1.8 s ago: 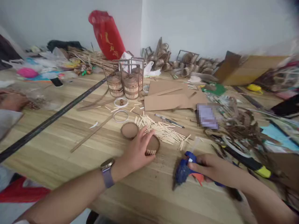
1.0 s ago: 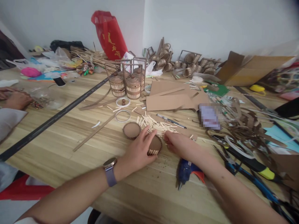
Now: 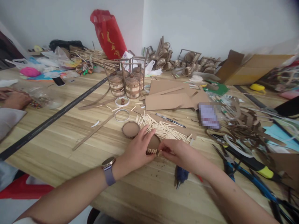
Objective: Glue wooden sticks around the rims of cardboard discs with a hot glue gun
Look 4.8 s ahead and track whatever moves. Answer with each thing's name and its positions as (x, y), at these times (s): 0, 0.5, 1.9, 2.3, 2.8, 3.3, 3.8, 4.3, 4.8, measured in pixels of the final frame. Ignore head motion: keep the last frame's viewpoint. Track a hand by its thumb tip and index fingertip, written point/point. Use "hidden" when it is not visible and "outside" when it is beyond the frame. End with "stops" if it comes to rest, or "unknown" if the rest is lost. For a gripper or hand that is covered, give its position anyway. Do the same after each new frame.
blue hot glue gun: (183, 172) (183, 172) (189, 165) (189, 165) (191, 162) (186, 159) (183, 160) stops
right hand: (163, 152)/(160, 154) (161, 152)/(161, 154) (199, 169)/(198, 164) (198, 170)/(197, 170) (196, 168)/(194, 162) (179, 165)/(177, 164) (176, 165)/(183, 169) (175, 165)/(181, 168) (175, 165)/(179, 167)

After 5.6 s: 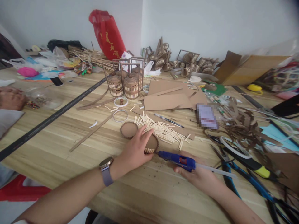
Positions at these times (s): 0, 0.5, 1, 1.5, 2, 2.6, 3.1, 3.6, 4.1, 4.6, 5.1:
blue hot glue gun: (180, 161) (191, 161) (179, 180) (179, 180) (179, 180) (179, 180) (179, 180) (179, 180) (179, 180) (179, 180) (186, 171)
short wooden stick: hidden hidden hidden hidden (162, 150) (155, 151) (155, 151) (155, 151) (155, 151) hidden hidden
right hand: (173, 165)/(177, 167) (188, 166)/(187, 173) (188, 150)/(192, 156) (181, 145)/(175, 146) (165, 148)/(165, 149) (159, 151)/(157, 153) (158, 151)/(157, 153) (158, 150)/(156, 153) (158, 151)/(156, 153) (182, 161)/(190, 164) (195, 177)/(192, 175)

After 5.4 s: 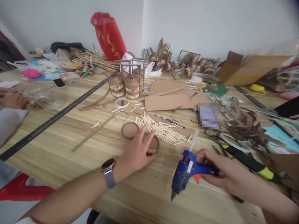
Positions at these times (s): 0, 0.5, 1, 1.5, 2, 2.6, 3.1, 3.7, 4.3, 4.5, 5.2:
blue hot glue gun: (191, 169) (189, 158) (185, 158) (183, 159) (182, 159) (182, 159) (191, 152) (191, 171) stops
short wooden stick: hidden hidden hidden hidden hidden hidden hidden hidden hidden (171, 145) (158, 152)
right hand: (200, 172)/(197, 169) (181, 166)/(179, 162) (176, 162)/(183, 166) (174, 162)/(178, 164) (174, 162)/(179, 163) (174, 162)/(183, 166) (183, 156)/(185, 163) (190, 150)/(194, 155) (180, 144)/(174, 143) (174, 145)/(171, 148) (161, 152)/(159, 155)

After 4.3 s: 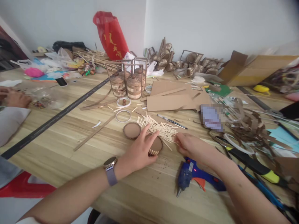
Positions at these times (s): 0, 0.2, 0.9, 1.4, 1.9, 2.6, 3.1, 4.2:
blue hot glue gun: (193, 172) (193, 172) (193, 172) (193, 172) (193, 172) (193, 173) (195, 164) (187, 164)
short wooden stick: hidden (173, 146) (160, 153) (159, 153) (159, 153) hidden hidden hidden
right hand: (182, 145)/(176, 143) (176, 146)/(174, 149) (163, 153)/(161, 156) (162, 152)/(161, 156) (161, 153)/(160, 156) (207, 182)/(201, 175) (200, 168)/(197, 162) (179, 166)/(181, 165)

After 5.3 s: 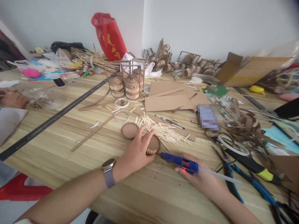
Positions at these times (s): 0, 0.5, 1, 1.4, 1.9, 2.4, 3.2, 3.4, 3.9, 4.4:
blue hot glue gun: (183, 163) (183, 163) (189, 157) (187, 173) (181, 175) stops
short wooden stick: hidden hidden hidden hidden hidden (167, 146) (158, 152) stops
right hand: (175, 165)/(178, 166) (174, 165)/(178, 167) (179, 160)/(180, 159) (185, 168)/(193, 181) (173, 146)/(170, 147) (173, 149)/(168, 146) (160, 152)/(159, 154) (160, 152)/(160, 156) (160, 152)/(159, 156) (159, 151)/(158, 151)

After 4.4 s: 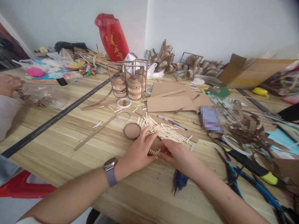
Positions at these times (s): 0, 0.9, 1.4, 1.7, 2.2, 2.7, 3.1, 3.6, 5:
blue hot glue gun: (182, 180) (190, 171) (190, 164) (193, 162) (190, 161) (188, 163) stops
right hand: (161, 152)/(160, 152) (200, 178)/(199, 178) (196, 171)/(193, 166) (187, 169)/(188, 167) (181, 166)/(179, 164) (179, 166)/(182, 166) (177, 166)/(184, 169) (177, 166)/(184, 169) (177, 164)/(181, 166)

